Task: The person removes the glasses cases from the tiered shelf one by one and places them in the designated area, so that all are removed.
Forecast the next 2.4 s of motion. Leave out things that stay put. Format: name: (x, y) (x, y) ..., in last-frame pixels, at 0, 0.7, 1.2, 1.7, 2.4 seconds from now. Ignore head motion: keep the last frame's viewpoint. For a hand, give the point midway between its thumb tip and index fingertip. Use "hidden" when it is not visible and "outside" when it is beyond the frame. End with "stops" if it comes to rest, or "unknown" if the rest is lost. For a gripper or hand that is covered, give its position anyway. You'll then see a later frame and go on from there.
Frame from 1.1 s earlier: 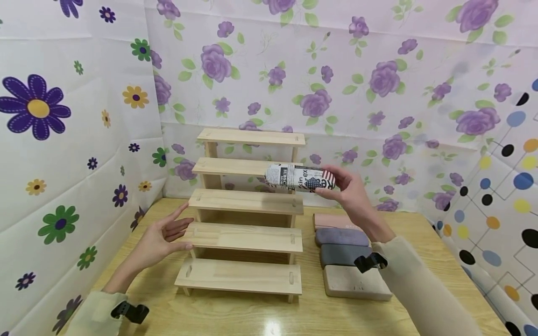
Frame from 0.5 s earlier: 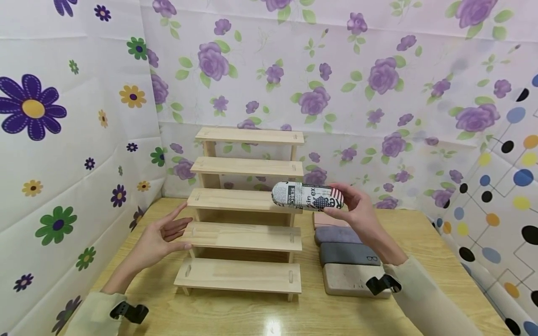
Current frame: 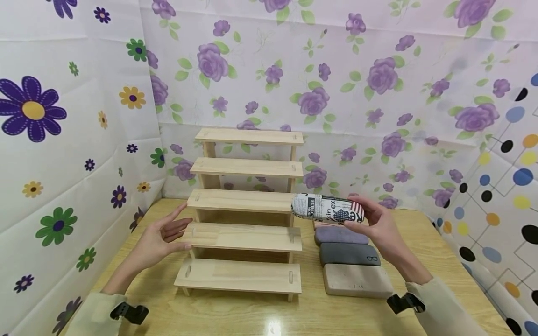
newspaper-print glasses case: (327, 209) (360, 224) (388, 238) (415, 253) (422, 264)
right hand: (341, 208) (373, 225) (400, 238) (425, 253) (430, 262)

